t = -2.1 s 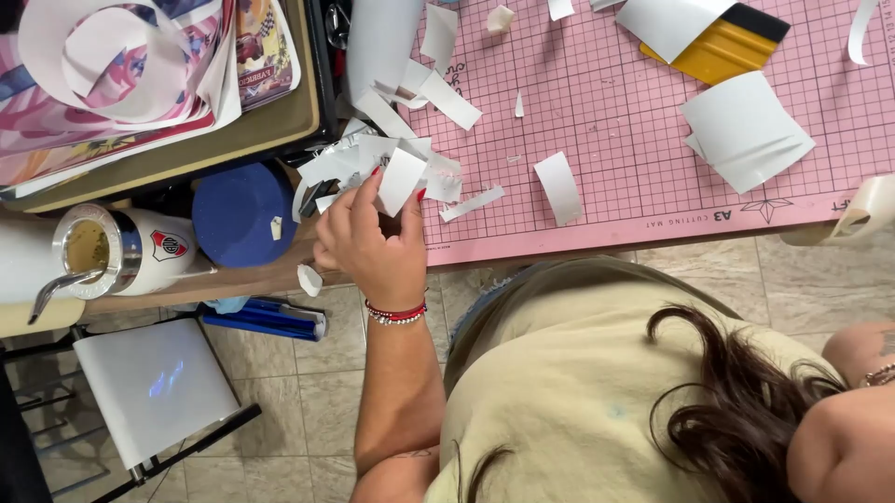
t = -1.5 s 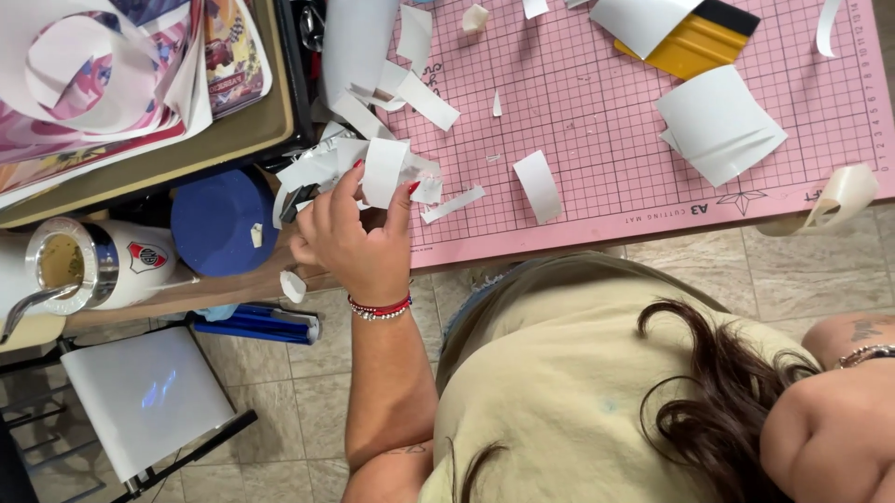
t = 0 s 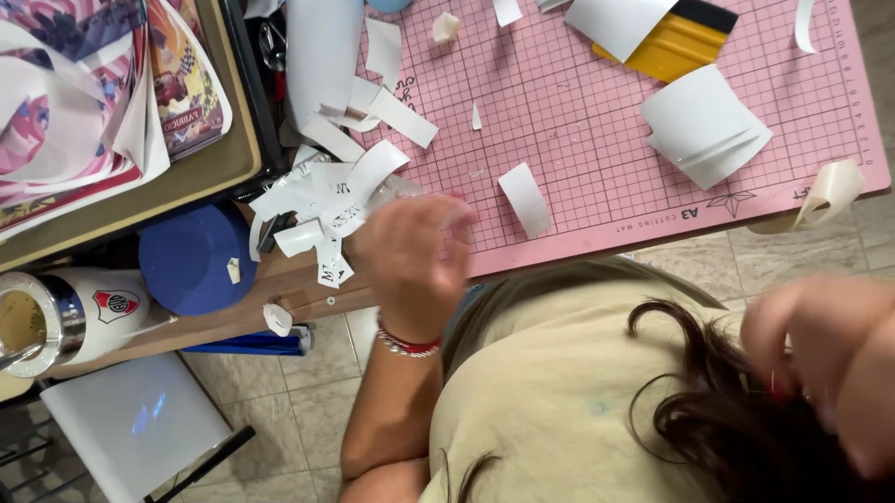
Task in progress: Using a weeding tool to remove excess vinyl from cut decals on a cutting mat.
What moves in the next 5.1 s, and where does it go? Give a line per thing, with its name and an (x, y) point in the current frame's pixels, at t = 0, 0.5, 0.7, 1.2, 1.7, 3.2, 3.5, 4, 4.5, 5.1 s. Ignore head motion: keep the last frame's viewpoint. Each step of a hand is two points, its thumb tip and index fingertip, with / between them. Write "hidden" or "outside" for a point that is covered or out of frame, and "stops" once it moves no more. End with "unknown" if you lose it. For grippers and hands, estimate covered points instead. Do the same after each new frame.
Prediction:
silver craft knife: hidden (700, 203) (645, 194) (600, 196) (592, 209) (582, 228) (585, 230) (590, 232) (587, 228) (598, 204)
small white vinyl decal piece: (526, 200) (519, 197) (519, 199) (526, 189) (516, 177) stops
left hand: (466, 212)/(462, 209) (536, 233)/(523, 211) (538, 234)/(524, 211) (537, 237)/(528, 206) (533, 222)/(528, 204) (524, 213)/(527, 204) (523, 213)/(527, 204) (521, 210)/(528, 201) (524, 208)/(528, 198) (538, 223)/(533, 193)
right hand: (848, 421)/(893, 435) (617, 191)/(626, 188) (565, 185)/(580, 177) (547, 179)/(562, 180) (532, 196)/(551, 195) (532, 204)/(553, 203) (539, 202)/(560, 206) (542, 211)/(561, 209) (541, 207)/(561, 207) (544, 187)/(570, 182)

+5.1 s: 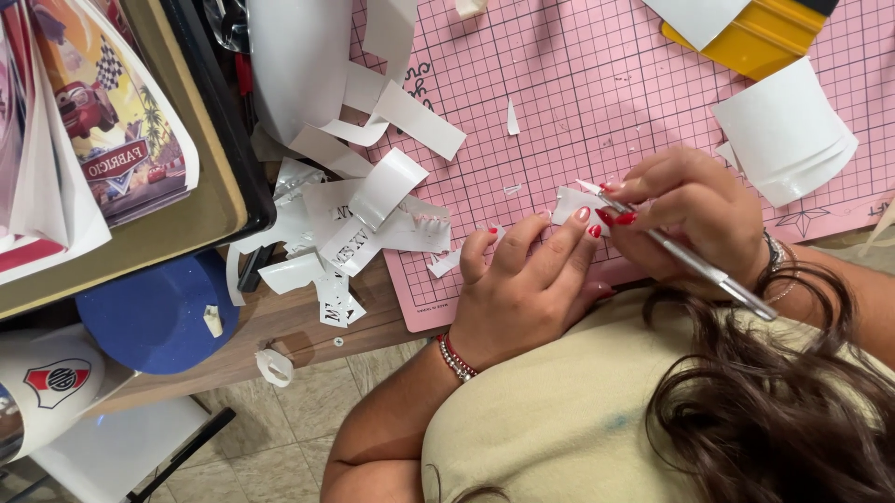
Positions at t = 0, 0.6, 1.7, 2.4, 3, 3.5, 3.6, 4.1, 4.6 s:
silver craft knife: (681, 253) (680, 230) (762, 59) (755, 61) (798, 59) (756, 88) (740, 87) (678, 169) (719, 177)
small white vinyl decal piece: (582, 212) (613, 258) (640, 179) (626, 168) (635, 152) (626, 159) (619, 154) (633, 237) (609, 226)
left hand: (609, 278)/(595, 233) (598, 288)/(601, 281) (631, 159)/(649, 149) (619, 171)/(631, 168) (583, 140)/(590, 134) (579, 126)/(563, 126) (566, 119)/(560, 147) (524, 223)/(565, 191) (568, 236)/(576, 226)
right hand: (608, 225)/(642, 221) (669, 201)/(631, 184) (636, 150)/(630, 158) (645, 130)/(657, 146) (671, 122)/(673, 134) (654, 130)/(661, 131) (642, 134)/(656, 136) (662, 216)/(648, 192) (716, 185)/(695, 168)

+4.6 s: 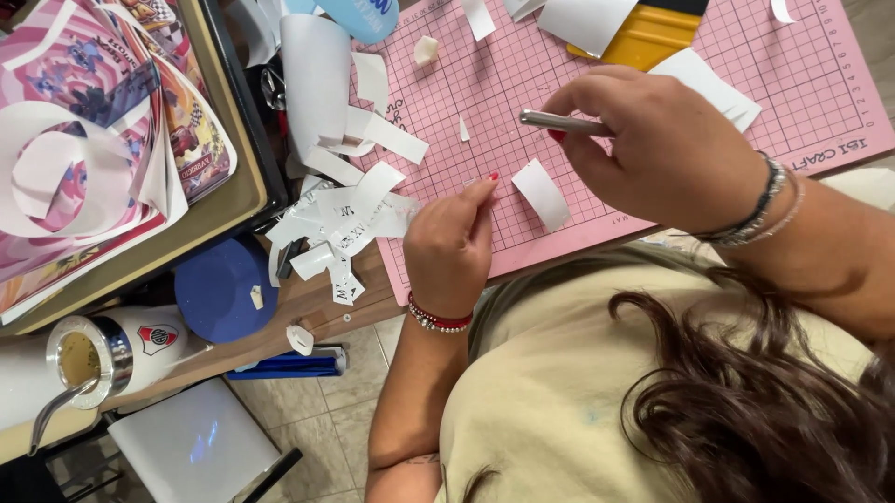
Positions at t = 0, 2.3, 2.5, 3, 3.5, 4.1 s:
silver craft knife: (573, 126) hidden (699, 155) (679, 149) (669, 211) (666, 227)
left hand: (495, 196)/(496, 186) (281, 383)/(231, 357) (297, 392)/(227, 360) (547, 239)/(548, 215) (552, 230)/(547, 211) (555, 224)/(545, 209)
right hand: (573, 132)/(555, 122) (720, 128)/(692, 120) (707, 85)/(654, 102) (627, 151)/(605, 180) (590, 224)/(618, 212) (589, 223)/(630, 219)

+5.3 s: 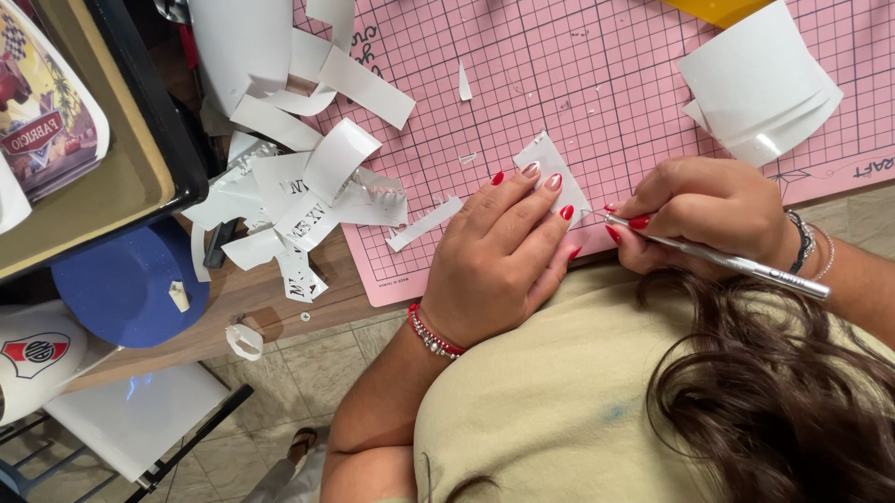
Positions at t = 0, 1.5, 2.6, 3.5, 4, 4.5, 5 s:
silver craft knife: (710, 254) (688, 260) (692, 252) (693, 261) (692, 262) (692, 254) (701, 245)
left hand: (576, 240)/(566, 216) (564, 234)/(553, 232) stops
right hand: (613, 232)/(662, 236) (608, 248)/(644, 231) (598, 240)/(632, 241) (598, 240)/(643, 246) (598, 242)/(642, 246) (598, 221)/(646, 234) (609, 232)/(644, 228)

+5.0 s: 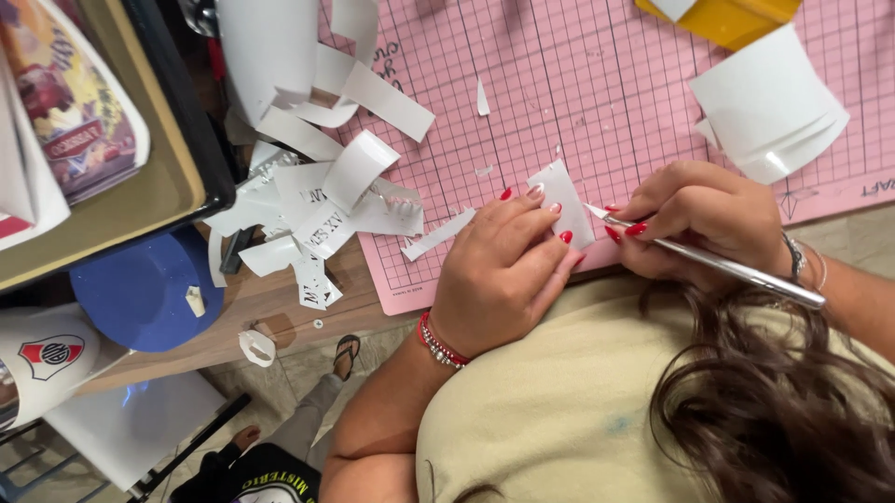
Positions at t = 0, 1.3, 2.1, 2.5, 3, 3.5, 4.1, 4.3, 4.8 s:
silver craft knife: (706, 257) (688, 227) (705, 141) (695, 151) (692, 157) (692, 158) (696, 156) (698, 148) (694, 141)
right hand: (617, 243)/(651, 240) (597, 212)/(637, 206) (630, 164)/(641, 143) (623, 165)/(616, 156) (621, 170)/(626, 162) (618, 169)/(624, 163) (630, 164)/(638, 163) (628, 160)/(645, 156) (628, 169)/(639, 153)

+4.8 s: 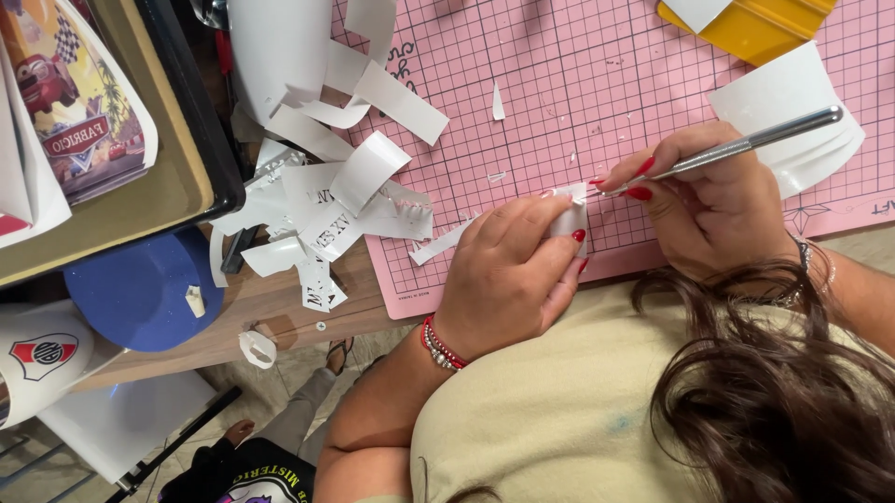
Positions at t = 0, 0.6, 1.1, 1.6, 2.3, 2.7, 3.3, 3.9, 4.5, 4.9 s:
silver craft knife: (713, 154) (711, 157) (705, 152) (703, 148) (709, 153) (695, 162) (692, 171) (702, 167) (697, 174) (704, 172)
small white vinyl decal piece: (569, 219) (571, 216) (574, 218) (574, 220) (589, 210) (592, 212) (587, 218) stops
left hand: (581, 258)/(569, 241) (583, 257)/(572, 243) (583, 256)/(580, 210) (586, 252)/(572, 219) (601, 243)/(584, 218) (606, 243)/(580, 232) (599, 247)/(575, 230) (601, 251)/(584, 222) (598, 252)/(572, 239) (600, 253)/(572, 236)
right hand: (644, 179)/(657, 164) (639, 177)/(632, 175) (639, 176)/(637, 175) (653, 174)/(654, 166) (650, 172)/(651, 160) (644, 177)/(647, 163) (645, 186)/(634, 171) (643, 190)/(654, 176) (636, 199)/(655, 182) (644, 200)/(655, 182)

